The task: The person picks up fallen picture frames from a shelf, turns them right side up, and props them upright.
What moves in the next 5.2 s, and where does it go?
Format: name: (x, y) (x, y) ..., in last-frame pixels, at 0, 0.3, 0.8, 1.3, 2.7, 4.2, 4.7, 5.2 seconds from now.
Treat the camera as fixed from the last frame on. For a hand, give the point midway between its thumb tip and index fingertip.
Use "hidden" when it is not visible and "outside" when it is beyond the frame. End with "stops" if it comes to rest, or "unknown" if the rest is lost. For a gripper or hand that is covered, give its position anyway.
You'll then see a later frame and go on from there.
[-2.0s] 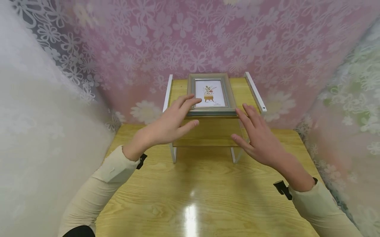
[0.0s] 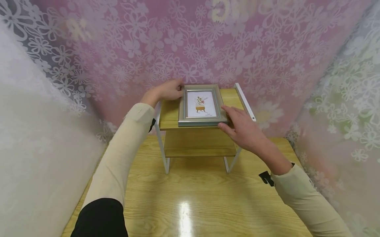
gray picture frame with flower print: (201, 105) (201, 104) (201, 105) (201, 103) (198, 98) (197, 89) (198, 87) (201, 81)
left hand: (188, 90) (189, 89) (189, 92) (189, 93) (184, 90) (181, 87) (182, 82) (189, 77)
right hand: (224, 116) (225, 115) (225, 114) (226, 112) (226, 107) (228, 97) (227, 95) (227, 93)

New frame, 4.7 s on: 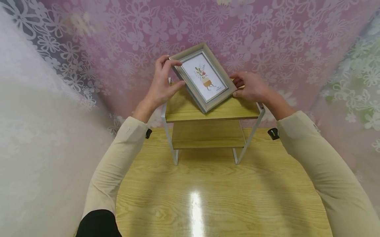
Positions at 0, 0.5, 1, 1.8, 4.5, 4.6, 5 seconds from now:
gray picture frame with flower print: (203, 78) (206, 71) (209, 68) (217, 69) (238, 68) stops
left hand: (187, 73) (194, 68) (198, 62) (212, 57) (247, 51) (245, 52) (236, 64)
right hand: (235, 85) (235, 83) (235, 81) (238, 78) (235, 77) unknown

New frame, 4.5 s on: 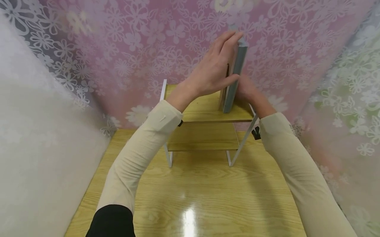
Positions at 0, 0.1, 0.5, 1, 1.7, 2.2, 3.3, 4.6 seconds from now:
left hand: (243, 56) (242, 57) (233, 68) (226, 86) (229, 90) (229, 89) (223, 89) (219, 86)

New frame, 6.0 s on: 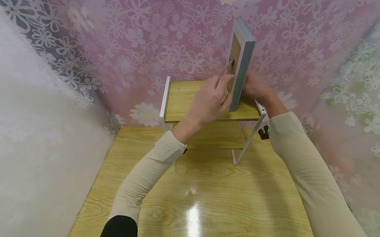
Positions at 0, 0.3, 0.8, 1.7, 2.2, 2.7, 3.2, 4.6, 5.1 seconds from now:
gray picture frame with flower print: (239, 67) (240, 66) (238, 66) (220, 68) (219, 68) (215, 68) (214, 68) (212, 70) (211, 70)
left hand: (235, 84) (242, 87) (238, 87) (225, 89) (223, 89) (217, 89) (211, 85) (196, 77) (193, 75)

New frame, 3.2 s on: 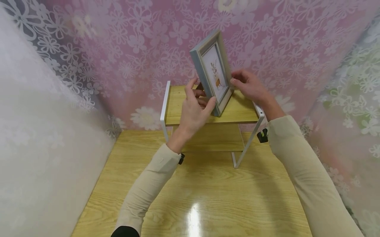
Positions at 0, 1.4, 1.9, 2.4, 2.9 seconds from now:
left hand: (210, 89) (195, 81) (193, 79) (191, 77) unknown
right hand: (235, 78) (236, 80) (237, 84) (238, 86) unknown

